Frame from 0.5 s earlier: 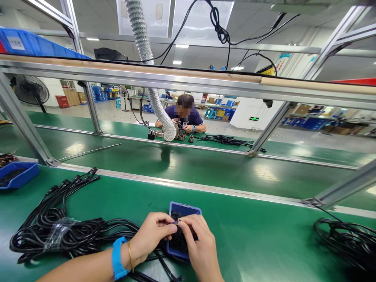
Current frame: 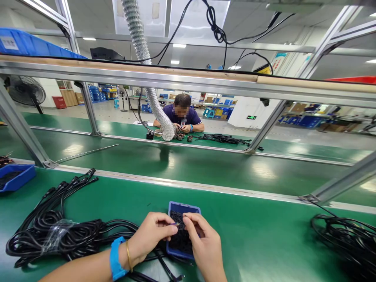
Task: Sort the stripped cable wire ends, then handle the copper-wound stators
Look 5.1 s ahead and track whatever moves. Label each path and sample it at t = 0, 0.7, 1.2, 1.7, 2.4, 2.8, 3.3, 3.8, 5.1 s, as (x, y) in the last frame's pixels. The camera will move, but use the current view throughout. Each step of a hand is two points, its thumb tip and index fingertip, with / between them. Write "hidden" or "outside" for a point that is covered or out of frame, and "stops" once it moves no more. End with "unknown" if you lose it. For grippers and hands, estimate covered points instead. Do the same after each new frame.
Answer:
bundle of black cables: (62, 235) (62, 235) (60, 237) (57, 238) (59, 243) (56, 242) (66, 232) (70, 229) (66, 232)
left hand: (183, 230)/(176, 231) (183, 230)/(177, 230) (176, 235)/(168, 226) (178, 229)/(163, 225) (181, 238)/(178, 236) (171, 230)/(168, 238) (173, 232)/(169, 240) (174, 233)/(170, 242) (176, 237)/(169, 247)
right hand: (185, 218)/(181, 219) (183, 220)/(178, 222) (182, 224)/(180, 221) (177, 228)/(174, 228) unknown

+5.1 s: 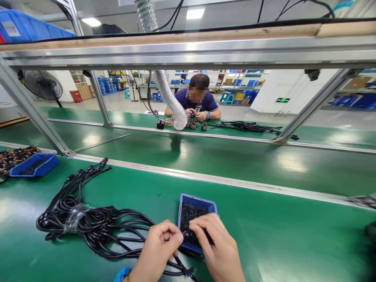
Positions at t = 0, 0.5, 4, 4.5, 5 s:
bundle of black cables: (79, 219) (79, 219) (172, 138) (181, 141) (192, 145)
right hand: (195, 223)/(190, 229) (189, 229)/(184, 229) (200, 137)/(200, 132) (206, 158)/(205, 156) (154, 196)/(154, 198)

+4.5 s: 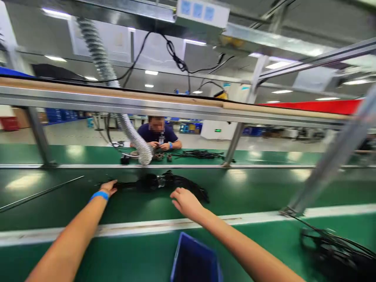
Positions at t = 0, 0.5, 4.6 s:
bundle of black cables: (140, 188) (150, 196) (150, 196)
right hand: (172, 204)/(170, 200) outside outside

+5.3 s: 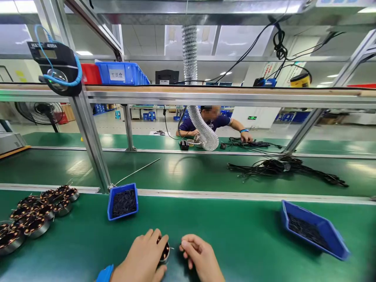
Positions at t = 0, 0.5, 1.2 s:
copper-wound stator: (161, 251) (161, 252) (161, 231)
left hand: (164, 266)/(169, 241) (164, 266)/(163, 249) (163, 246)/(161, 224)
right hand: (181, 239)/(181, 243) (173, 237)/(172, 239) (176, 238)/(173, 231)

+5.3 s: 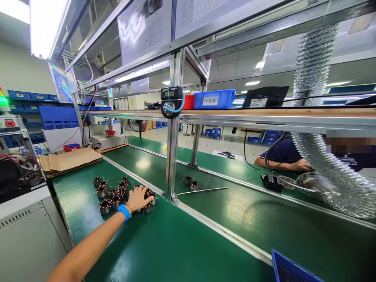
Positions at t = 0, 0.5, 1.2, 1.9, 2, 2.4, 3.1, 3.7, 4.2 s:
blue bin of black sleeves: (294, 270) (304, 281) outside stops
copper-wound stator: hidden (186, 257) outside outside outside outside outside (219, 266) (219, 266)
copper-wound stator: hidden hidden (179, 273) (179, 273) (179, 273) (179, 273) (179, 273) (181, 277) outside
copper-wound stator: hidden (150, 249) (155, 256) stops
left hand: (153, 197)/(150, 189) (188, 265)/(193, 245) outside outside outside outside outside outside outside

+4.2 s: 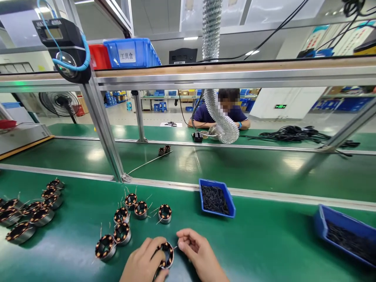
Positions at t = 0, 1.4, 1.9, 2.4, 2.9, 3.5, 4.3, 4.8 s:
copper-wound stator: (165, 214) (169, 213) (148, 150) (139, 154) stops
copper-wound stator: (164, 255) (167, 230) (150, 155) (143, 158) stops
copper-wound stator: (141, 210) (141, 210) (141, 210) (141, 210) (162, 240) (168, 251) (167, 252) (163, 211)
left hand: (158, 264)/(163, 262) (170, 240)/(165, 237) (152, 160)/(149, 159) (151, 185)/(142, 184) (147, 250)/(166, 241) (162, 266)/(168, 261) (170, 265)/(170, 257) (132, 250)/(129, 238)
right hand: (177, 241)/(176, 238) (199, 237)/(195, 237) (216, 196)/(211, 196) (216, 193)/(214, 196) (195, 225)/(190, 228) (187, 236)/(182, 242) unknown

